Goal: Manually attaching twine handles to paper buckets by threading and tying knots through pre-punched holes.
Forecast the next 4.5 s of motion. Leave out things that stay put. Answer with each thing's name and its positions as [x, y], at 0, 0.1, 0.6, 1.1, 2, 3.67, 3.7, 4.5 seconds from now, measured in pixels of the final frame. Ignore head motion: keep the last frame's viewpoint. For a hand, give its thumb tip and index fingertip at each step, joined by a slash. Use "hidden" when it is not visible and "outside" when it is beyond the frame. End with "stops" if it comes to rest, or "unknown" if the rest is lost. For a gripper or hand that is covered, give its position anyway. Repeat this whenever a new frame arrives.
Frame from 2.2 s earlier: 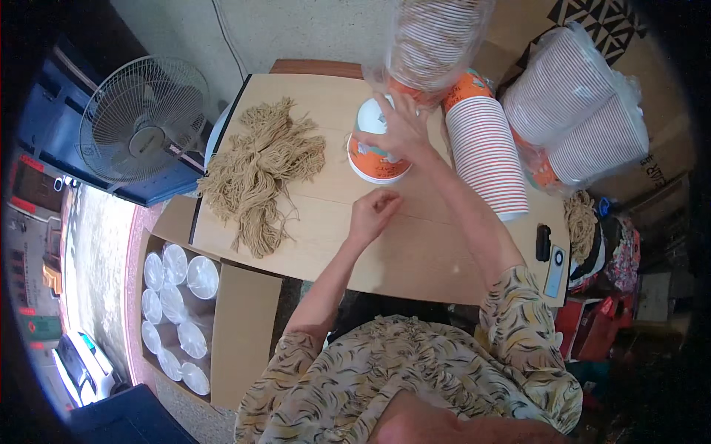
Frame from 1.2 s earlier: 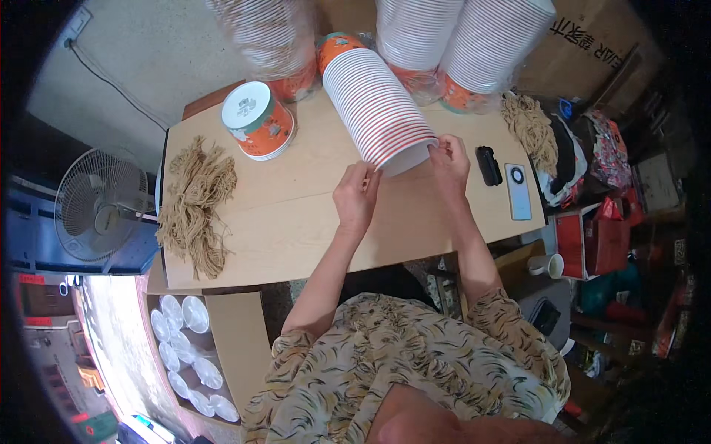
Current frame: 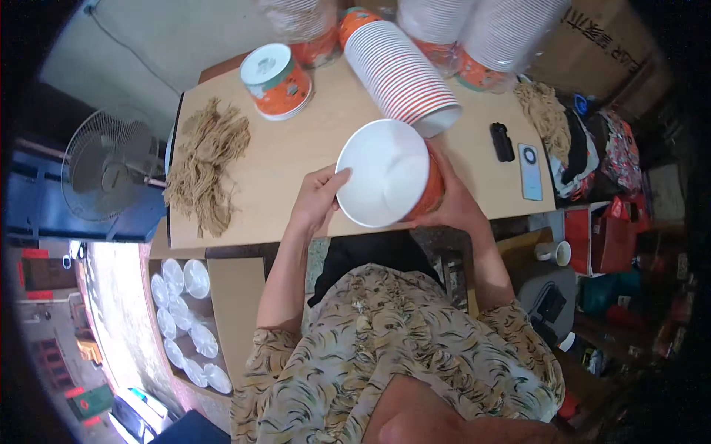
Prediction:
orange paper bucket with white inside: [390, 174] [374, 176] [343, 166] [335, 179] [325, 184] [296, 154] stops
strand of tan twine: hidden hidden hidden hidden hidden [249, 188] [262, 192] [336, 217]
left hand: [347, 171]/[356, 174] [331, 175]/[344, 181] [296, 183]/[300, 175] [306, 174]/[316, 167] [310, 196]/[315, 180] [275, 207]/[276, 206] [288, 218]/[288, 213] [302, 217]/[304, 217]
right hand: [413, 223]/[431, 141] [398, 219]/[411, 142] [378, 159]/[373, 143] [342, 198]/[357, 143] [326, 207]/[315, 175] [327, 242]/[320, 238] [319, 242]/[311, 237] [362, 187]/[364, 195]

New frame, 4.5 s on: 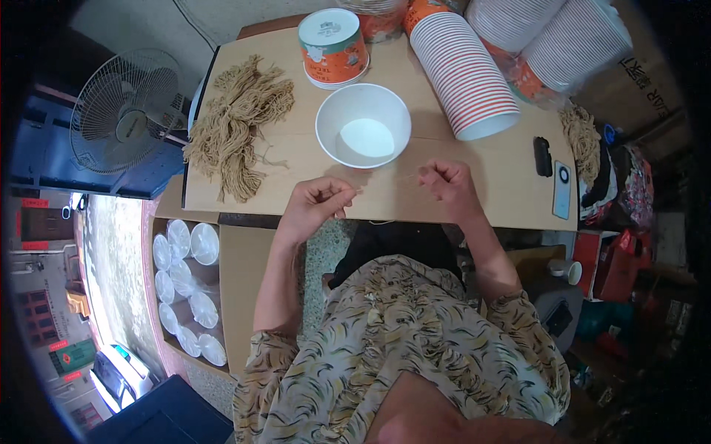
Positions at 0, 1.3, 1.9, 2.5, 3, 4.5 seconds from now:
orange paper bucket with white inside: [363, 127] [363, 127] [368, 156] [373, 159] [380, 157] [366, 129]
strand of tan twine: [389, 200] [412, 185] [381, 190] [383, 194] [378, 198] [398, 180]
left hand: [353, 194]/[354, 195] [350, 173]/[348, 158] [363, 209]/[366, 198] [365, 212]/[369, 201] [367, 207]/[375, 198] [396, 177]/[402, 173]
right hand: [421, 174]/[420, 182] [404, 161]/[403, 162] [384, 183]/[387, 189] [384, 189]/[389, 196] [385, 196]/[390, 197] [399, 194]/[402, 198]

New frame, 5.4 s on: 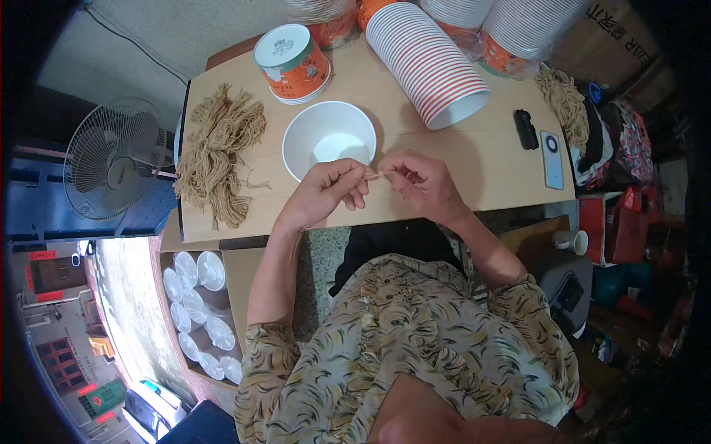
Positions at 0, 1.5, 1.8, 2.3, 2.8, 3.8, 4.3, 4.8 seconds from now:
strand of tan twine: [375, 175] [359, 178] [359, 177] [356, 176] [359, 173] [368, 180] stops
left hand: [364, 173]/[370, 181] [355, 183]/[354, 173] [352, 184]/[353, 178] [347, 175]/[347, 174] [353, 180]/[355, 170] [365, 185]/[365, 180] [362, 189]/[364, 184] [359, 192]/[356, 186]
right hand: [389, 176]/[387, 170] [363, 171]/[363, 174] [365, 169]/[363, 171] [364, 185]/[363, 172] [368, 181]/[371, 175] [372, 177]/[371, 179] [370, 171]/[366, 174] [377, 167]/[373, 169]

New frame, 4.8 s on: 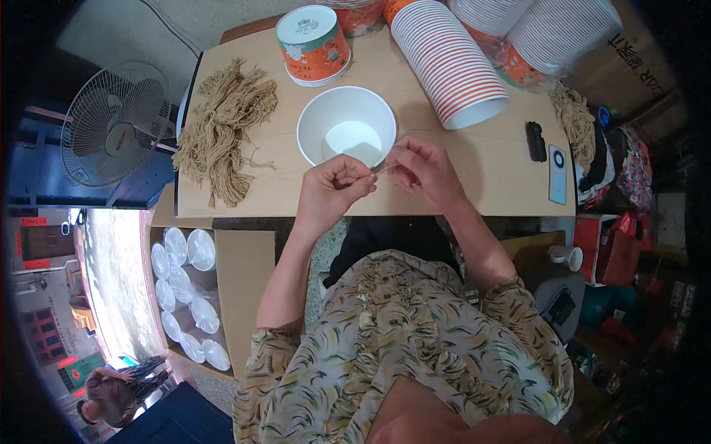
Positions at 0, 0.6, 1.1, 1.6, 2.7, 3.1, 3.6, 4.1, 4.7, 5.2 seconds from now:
right hand: [391, 158]/[387, 159] [381, 182]/[376, 175] [381, 186]/[380, 183] [379, 183]/[378, 180] [379, 175]/[377, 176] [381, 168]/[377, 174] [377, 174]/[374, 175] [382, 171]/[378, 163] [386, 170]/[389, 163] [399, 167]/[400, 164]

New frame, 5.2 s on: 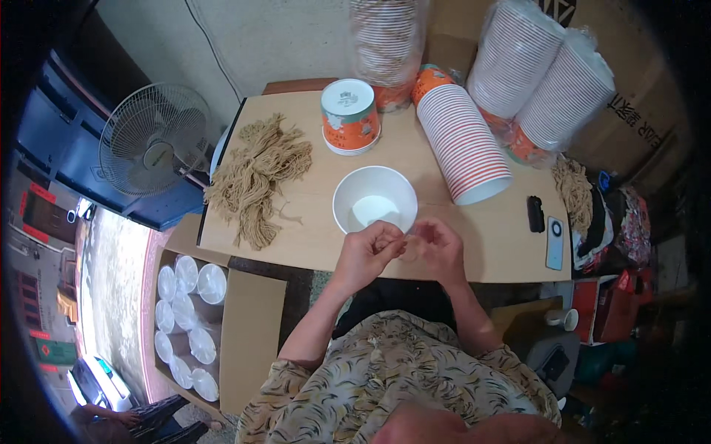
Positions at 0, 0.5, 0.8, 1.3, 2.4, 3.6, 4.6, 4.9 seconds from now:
right hand: [417, 236]/[417, 233] [441, 230]/[439, 229] [429, 236]/[430, 229] [413, 240]/[415, 236] [408, 242]/[404, 238] [404, 244]/[405, 240] [436, 228]/[436, 220] [412, 246]/[411, 233]

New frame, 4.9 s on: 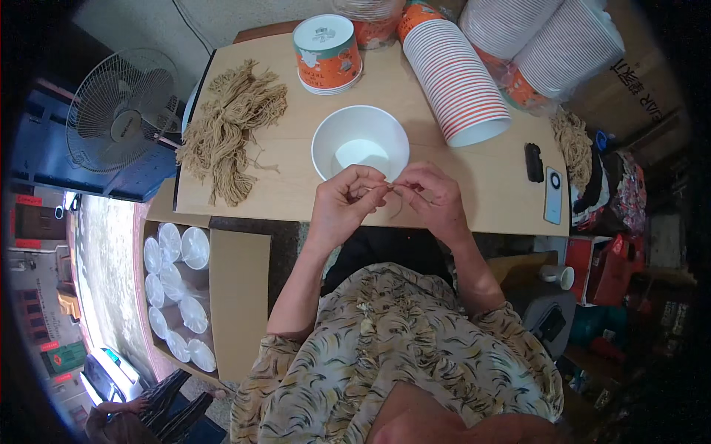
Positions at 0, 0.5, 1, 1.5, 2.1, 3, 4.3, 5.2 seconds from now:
strand of tan twine: [393, 193] [406, 198] [402, 205] [391, 198] [405, 195] [402, 203] [405, 209] [411, 218]
left hand: [383, 189]/[382, 180] [396, 203]/[398, 186] [393, 208]/[398, 190] [381, 205]/[382, 190] [393, 194]/[394, 201] [392, 201]/[393, 207] [369, 216]/[373, 196] [404, 213]/[405, 216]
right hand: [399, 192]/[397, 177] [417, 195]/[415, 196] [408, 209]/[408, 208] [405, 199]/[405, 197] [420, 197]/[418, 194] [413, 207]/[409, 200] [431, 223]/[432, 220] [424, 220]/[423, 219]

